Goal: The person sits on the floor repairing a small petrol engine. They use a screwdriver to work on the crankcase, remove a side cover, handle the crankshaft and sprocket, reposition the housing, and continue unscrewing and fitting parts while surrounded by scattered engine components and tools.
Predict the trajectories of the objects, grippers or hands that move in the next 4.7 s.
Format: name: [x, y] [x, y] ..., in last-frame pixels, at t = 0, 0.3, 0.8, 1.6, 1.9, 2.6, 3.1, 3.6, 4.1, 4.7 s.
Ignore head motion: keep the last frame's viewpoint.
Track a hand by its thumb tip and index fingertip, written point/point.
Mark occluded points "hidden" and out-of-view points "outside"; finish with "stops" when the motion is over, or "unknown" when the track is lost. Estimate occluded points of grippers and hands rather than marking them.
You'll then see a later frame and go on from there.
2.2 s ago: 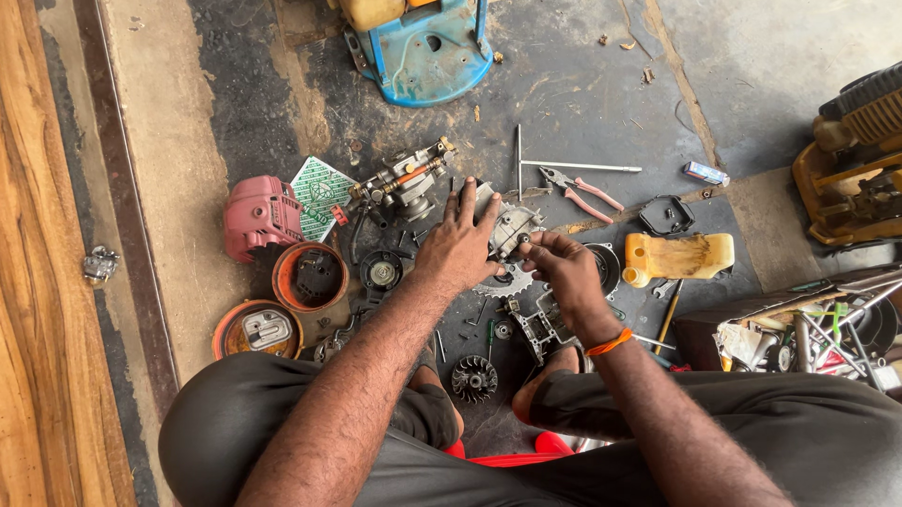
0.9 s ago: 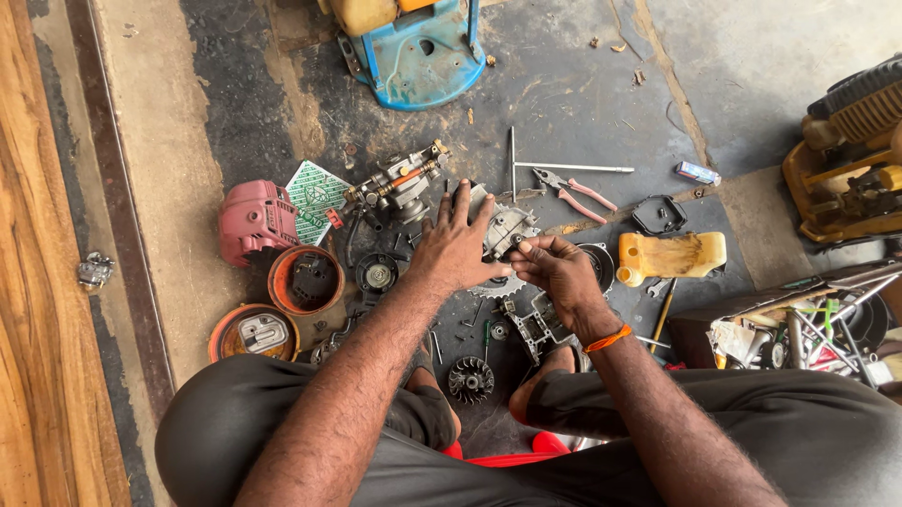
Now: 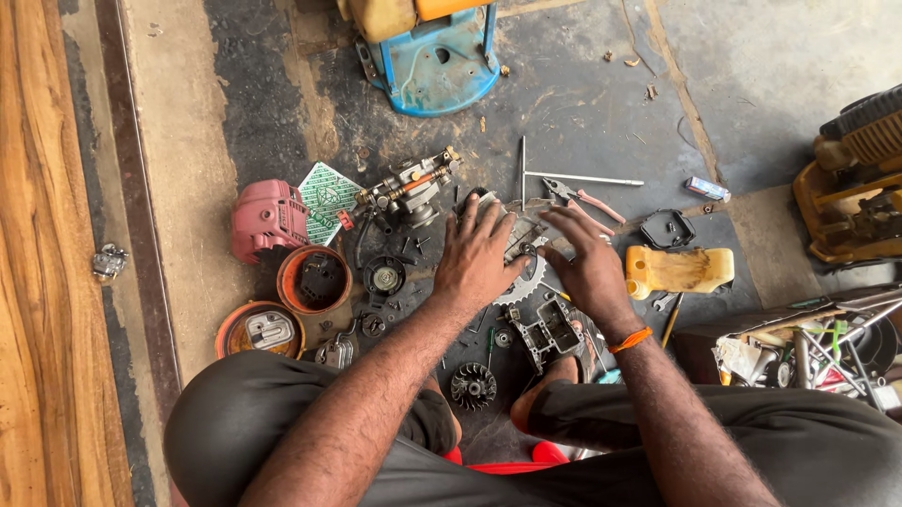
grey engine block with crankshaft: [505, 228] [504, 231] [500, 233] [503, 230] [501, 228] [499, 226] [499, 222] [487, 218] [487, 209] [485, 210]
left hand: [529, 265]/[508, 211] [526, 266]/[506, 215] [523, 269]/[505, 222] [528, 266]/[511, 214] [526, 264]/[510, 215] [509, 265]/[492, 212] [508, 257]/[493, 210] [478, 205]/[467, 185] [472, 188]/[464, 179] [467, 185]/[461, 180]
right hand: [539, 252]/[544, 217] [529, 262]/[522, 228] [529, 267]/[522, 238] [529, 263]/[524, 234] [529, 263]/[523, 233] [546, 254]/[542, 245] [537, 269]/[531, 230] [531, 251]/[517, 221] [530, 240]/[512, 217] [530, 239]/[509, 220]

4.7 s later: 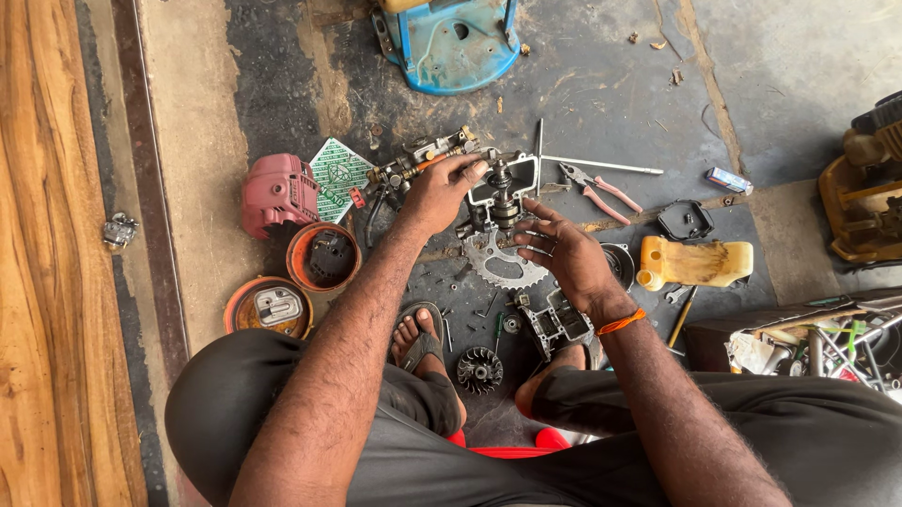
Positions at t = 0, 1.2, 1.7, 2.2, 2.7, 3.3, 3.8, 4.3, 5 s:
left hand: [483, 166]/[476, 161] [465, 159]/[462, 159] [474, 162]/[472, 160] [489, 167]/[482, 163] [493, 167]/[485, 163] [492, 165]/[485, 161] [490, 163]/[483, 161] [497, 168]/[486, 162] [499, 168]/[490, 161]
right hand: [546, 224]/[525, 204] [517, 221]/[524, 220] [512, 231]/[526, 223] [521, 232]/[528, 227] [526, 231]/[524, 227] [543, 219]/[544, 223] [533, 233]/[534, 238] [523, 233]/[521, 231] [524, 235]/[525, 233]

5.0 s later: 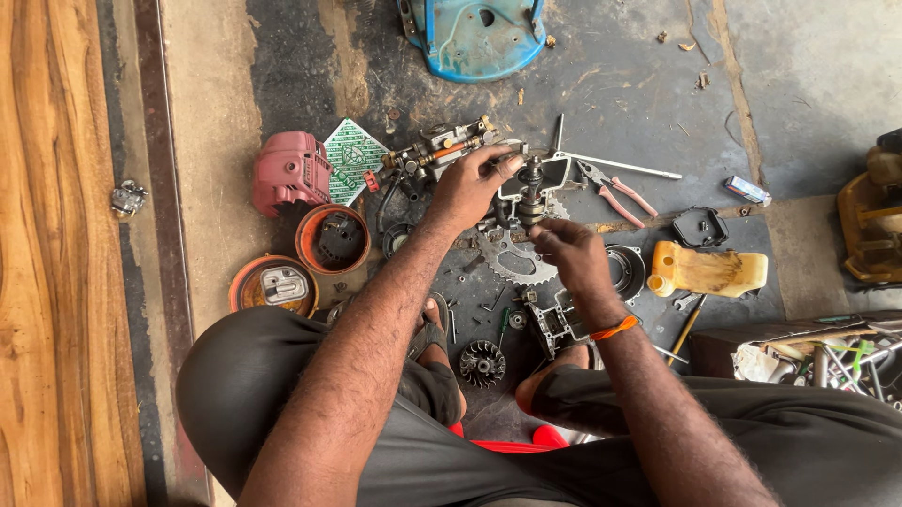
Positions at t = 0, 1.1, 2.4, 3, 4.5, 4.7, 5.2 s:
right hand: [537, 232]/[538, 230] [536, 217]/[539, 208] [537, 213]/[555, 214] [563, 200]/[567, 201] [545, 223]/[549, 190] [577, 209]/[572, 200] [582, 213]/[575, 209]

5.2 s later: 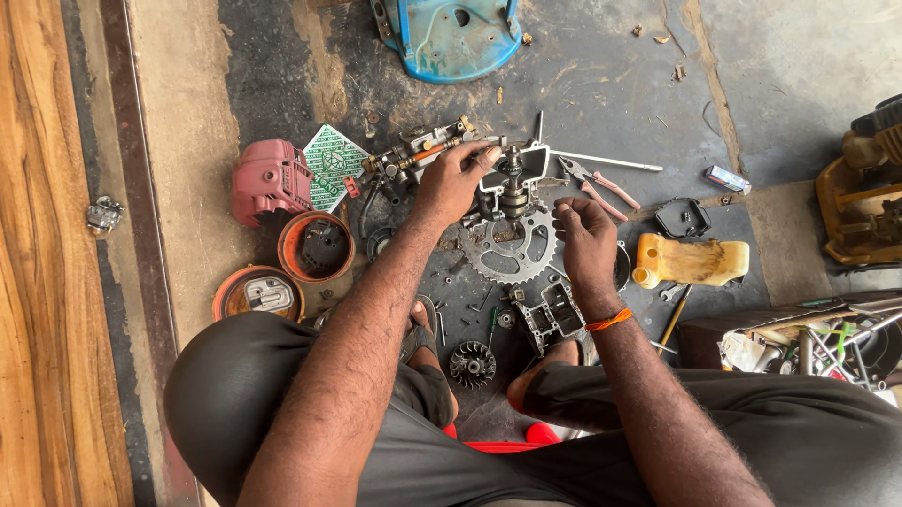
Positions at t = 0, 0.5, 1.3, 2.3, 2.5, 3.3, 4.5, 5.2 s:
grey engine block with crankshaft: [510, 180] [511, 190] [525, 200] [527, 197] [525, 196] [528, 194] [529, 196] [537, 195]
grey metal crankcase cover: [550, 314] [550, 314] [550, 314] [546, 307] [544, 314] [758, 183] [649, 246] [596, 257]
left hand: [497, 153]/[488, 150] [499, 173]/[488, 163] [535, 241]/[518, 195] [507, 195]/[494, 175] [503, 198]/[488, 180] [489, 178]/[471, 168] [543, 241]/[501, 188] [515, 259]/[481, 189]
right hand: [565, 209]/[557, 206] [560, 208]/[553, 207] [579, 198]/[555, 210] [548, 302]/[574, 287] [544, 314]/[568, 303] [792, 200]/[768, 176] [674, 218]/[637, 229] [620, 241]/[585, 243]

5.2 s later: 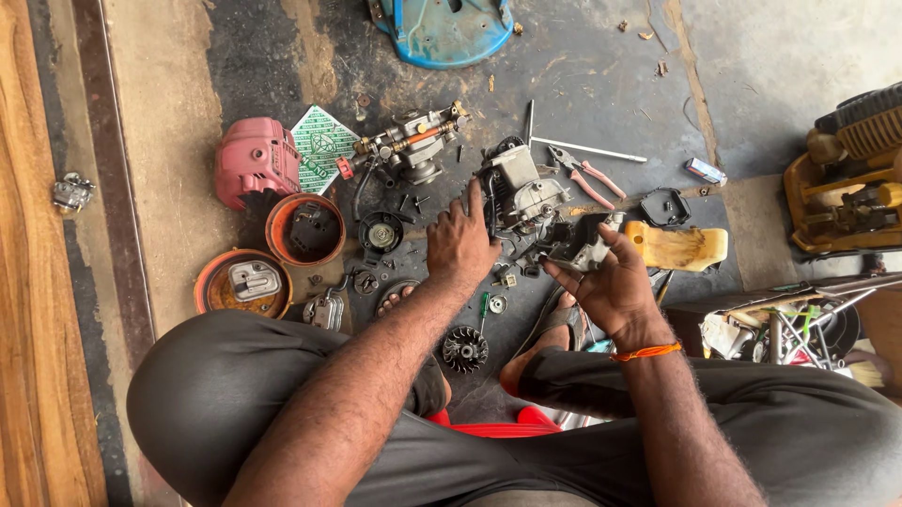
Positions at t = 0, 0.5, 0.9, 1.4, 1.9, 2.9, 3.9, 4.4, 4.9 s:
grey engine block with crankshaft: [523, 184] [523, 185] [521, 187] [512, 188] [516, 188] [521, 188] [526, 182] [543, 181] [532, 187]
grey metal crankcase cover: [584, 242] [574, 242] [616, 229] [614, 221] [560, 241] [551, 237] [555, 232] [576, 210] [565, 216]
left hand: [500, 248]/[468, 177] [496, 251]/[468, 184] [497, 249]/[469, 185] [488, 244]/[458, 185] [492, 248]/[477, 162] [503, 247]/[483, 170] [498, 243]/[482, 219] [522, 253]/[506, 234] [520, 256]/[501, 237]
right hand: [605, 227]/[570, 231] [579, 232]/[568, 238] [642, 219]/[606, 212] [638, 213]/[612, 211] [584, 230]/[561, 238] [585, 225]/[566, 236] [589, 220]/[552, 229] [606, 212]/[577, 231] [591, 227]/[569, 239]

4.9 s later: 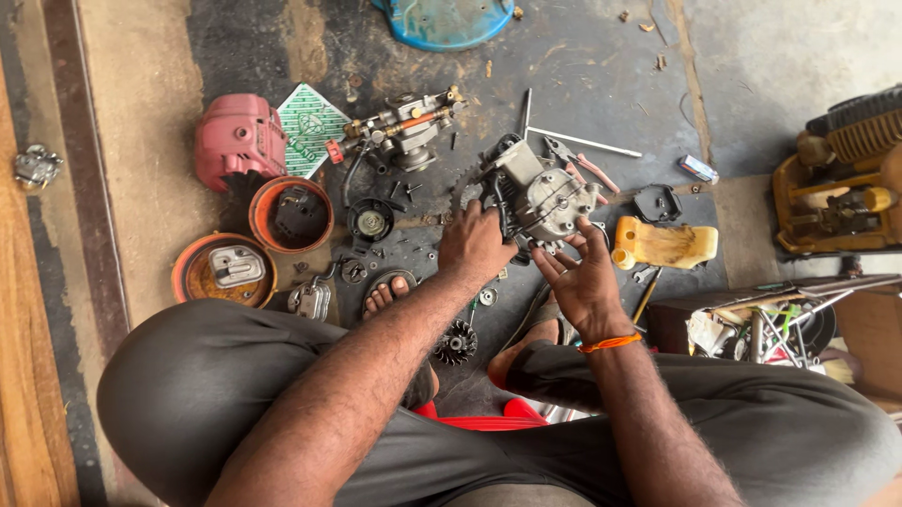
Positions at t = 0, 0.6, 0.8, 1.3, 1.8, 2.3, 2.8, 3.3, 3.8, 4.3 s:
grey engine block with crankshaft: [527, 177] [515, 180] [517, 181] [516, 181] [512, 185] [509, 182] [520, 182] stops
grey metal crankcase cover: [560, 208] [551, 211] stops
left hand: [512, 248]/[492, 227] [556, 264]/[529, 164] [549, 250]/[528, 168] [550, 245]/[530, 172] [545, 254]/[523, 170] [537, 252]/[518, 170] [499, 97]/outside [254, 321]/[278, 297] [217, 381]/[257, 358] [432, 304]/[335, 183]
right hand: [585, 221]/[561, 231] [565, 225]/[547, 235] [566, 231]/[547, 237] [565, 230]/[554, 234] [542, 248]/[539, 162] [536, 248]/[547, 152] [727, 289]/[746, 217] [645, 326]/[647, 266] [571, 335]/[569, 291] [456, 336]/[453, 312]

